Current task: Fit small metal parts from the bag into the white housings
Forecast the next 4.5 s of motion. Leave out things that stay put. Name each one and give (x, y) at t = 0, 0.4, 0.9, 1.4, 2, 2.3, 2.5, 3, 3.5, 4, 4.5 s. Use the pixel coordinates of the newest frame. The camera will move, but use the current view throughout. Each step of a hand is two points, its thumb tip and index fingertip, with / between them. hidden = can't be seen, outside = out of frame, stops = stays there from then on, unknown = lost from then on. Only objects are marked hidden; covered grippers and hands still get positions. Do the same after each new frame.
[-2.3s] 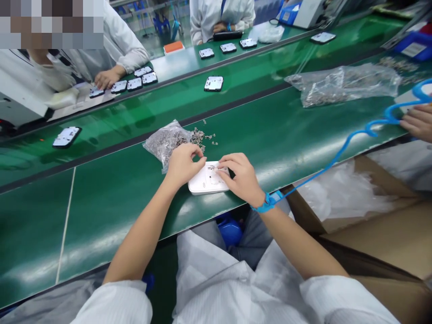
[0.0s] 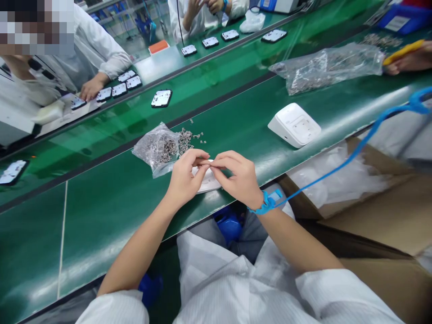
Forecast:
white plastic housing: (206, 178) (206, 178) (199, 178) (200, 176) (202, 175) (203, 175) (203, 176) (201, 175) (200, 179) (202, 180) (115, 218)
left hand: (207, 164)/(208, 158) (203, 158)/(202, 153) (195, 153)/(194, 153) (197, 161)/(198, 159) (201, 164)/(200, 168) (201, 163)/(200, 168) (200, 164)/(200, 168) (198, 165)/(198, 167) (192, 169)/(196, 166) (194, 169)/(195, 169) (111, 204)/(107, 201)
right hand: (215, 166)/(209, 168) (210, 158)/(208, 161) (210, 166)/(208, 169) (207, 165)/(208, 167) (211, 168)/(205, 171) (209, 169)/(205, 174) (211, 169)/(204, 167) (210, 164)/(206, 164) (205, 168)/(205, 164) (202, 168)/(204, 165) (276, 138)/(292, 123)

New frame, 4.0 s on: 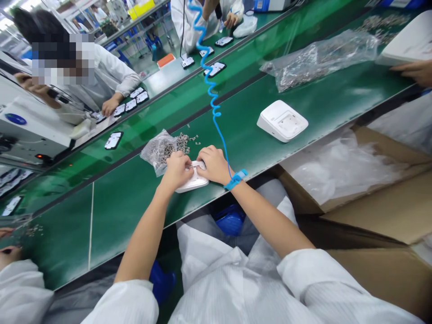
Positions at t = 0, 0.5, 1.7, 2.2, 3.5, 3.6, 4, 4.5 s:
white plastic housing: (192, 176) (127, 209) (64, 229) hidden hidden hidden hidden hidden
white plastic housing: (283, 121) (280, 122) (177, 190) (175, 190) (180, 191) stops
left hand: (190, 168)/(190, 168) (124, 198)/(122, 196) (168, 169)/(168, 173) (166, 175)/(166, 177) (176, 182)/(171, 184) stops
right hand: (197, 167)/(198, 164) (262, 135)/(277, 121) (181, 160)/(185, 166) (181, 179)/(179, 181) (182, 182)/(181, 182) stops

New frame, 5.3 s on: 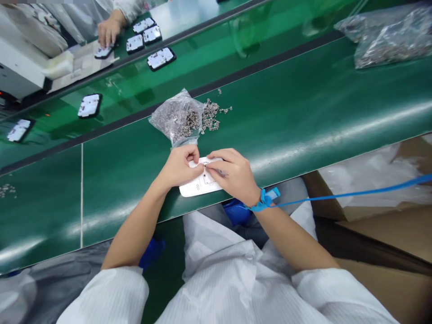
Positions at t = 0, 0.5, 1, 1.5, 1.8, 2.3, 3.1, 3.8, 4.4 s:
white plastic housing: (201, 178) (201, 179) (201, 180) (198, 180) (197, 185) (196, 188) (197, 188) (200, 186) (201, 188)
small metal part: hidden hidden hidden (230, 107) (212, 160) (208, 171) hidden hidden hidden
left hand: (199, 167)/(195, 165) (199, 167)/(195, 166) (199, 167)/(193, 166) (196, 169)/(190, 169) (198, 173)/(192, 174) (198, 167)/(199, 169) (205, 172)/(200, 171) (203, 173)/(198, 172) (206, 174)/(202, 172)
right hand: (209, 167)/(205, 171) (210, 167)/(206, 168) (215, 150)/(212, 144) (233, 106)/(231, 109) (217, 157)/(212, 160) (210, 173)/(211, 176) (214, 175)/(211, 176) (217, 179)/(209, 182) (214, 173)/(209, 171)

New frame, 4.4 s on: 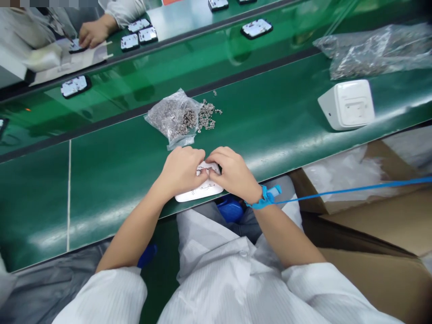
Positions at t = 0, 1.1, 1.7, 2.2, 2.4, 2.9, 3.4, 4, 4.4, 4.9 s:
white plastic housing: (199, 182) (194, 178) (195, 179) (135, 183) (104, 181) (93, 180) stops
white plastic housing: (348, 104) (348, 104) (348, 104) (348, 104) (329, 107) (222, 145) (219, 165) (221, 171) stops
small metal part: hidden hidden hidden hidden hidden hidden (223, 107) (232, 155) (221, 159) hidden
left hand: (203, 169)/(199, 168) (197, 173)/(196, 166) (202, 173)/(196, 167) (135, 175)/(127, 173) (118, 156)/(109, 150) (212, 167)/(218, 150) (208, 152)/(209, 150) (215, 150)/(221, 150) (212, 153)/(217, 154) (214, 156)/(215, 156)
right hand: (211, 168)/(206, 166) (210, 170)/(203, 164) (211, 172)/(205, 166) (300, 118)/(317, 101) (298, 118)/(320, 104) (222, 95)/(224, 97) (224, 107)/(223, 109) (234, 157)/(228, 158) (224, 160)/(223, 162) (225, 161)/(228, 155)

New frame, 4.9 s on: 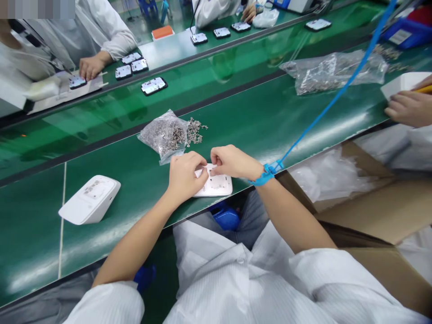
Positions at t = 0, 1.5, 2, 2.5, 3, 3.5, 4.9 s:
small metal part: hidden hidden hidden (212, 125) (221, 172) hidden hidden
left hand: (203, 168)/(205, 168) (204, 172)/(201, 169) (204, 171)/(201, 171) (206, 167)/(206, 166) (212, 165)/(212, 169) (216, 171)/(212, 171) (215, 171)/(211, 173)
right hand: (215, 172)/(216, 166) (220, 159)/(214, 157) (203, 128)/(205, 125) (216, 128)/(214, 130) (226, 173)/(225, 177) (225, 172)/(225, 175) (226, 179)/(218, 181)

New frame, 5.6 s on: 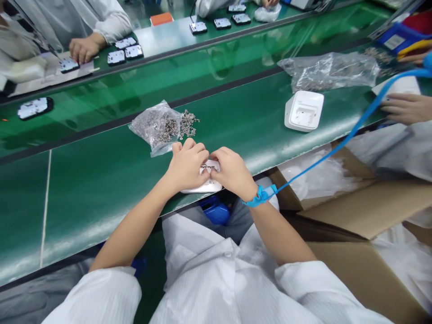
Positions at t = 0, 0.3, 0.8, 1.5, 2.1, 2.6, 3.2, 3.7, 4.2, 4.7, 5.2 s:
white plastic housing: (202, 176) (201, 176) (183, 182) (56, 195) (56, 195) (56, 195) (56, 195) (56, 195) hidden hidden hidden
white plastic housing: (304, 111) (304, 111) (304, 111) (222, 151) (196, 178) (199, 175) (198, 176) (200, 176) (194, 173) (196, 176) (194, 172)
left hand: (204, 168)/(203, 166) (203, 170)/(202, 165) (183, 172)/(182, 171) (170, 157)/(172, 151) (184, 193)/(190, 174) (168, 151)/(170, 153) (176, 165)/(178, 160) (195, 186)/(194, 178) (191, 183)/(195, 177) unknown
right hand: (215, 168)/(210, 163) (215, 167)/(211, 164) (238, 141)/(240, 132) (221, 166)/(226, 167) (198, 120)/(196, 124) (214, 142)/(213, 145) (216, 148)/(213, 148) (205, 165)/(204, 166) (200, 162)/(201, 160) stops

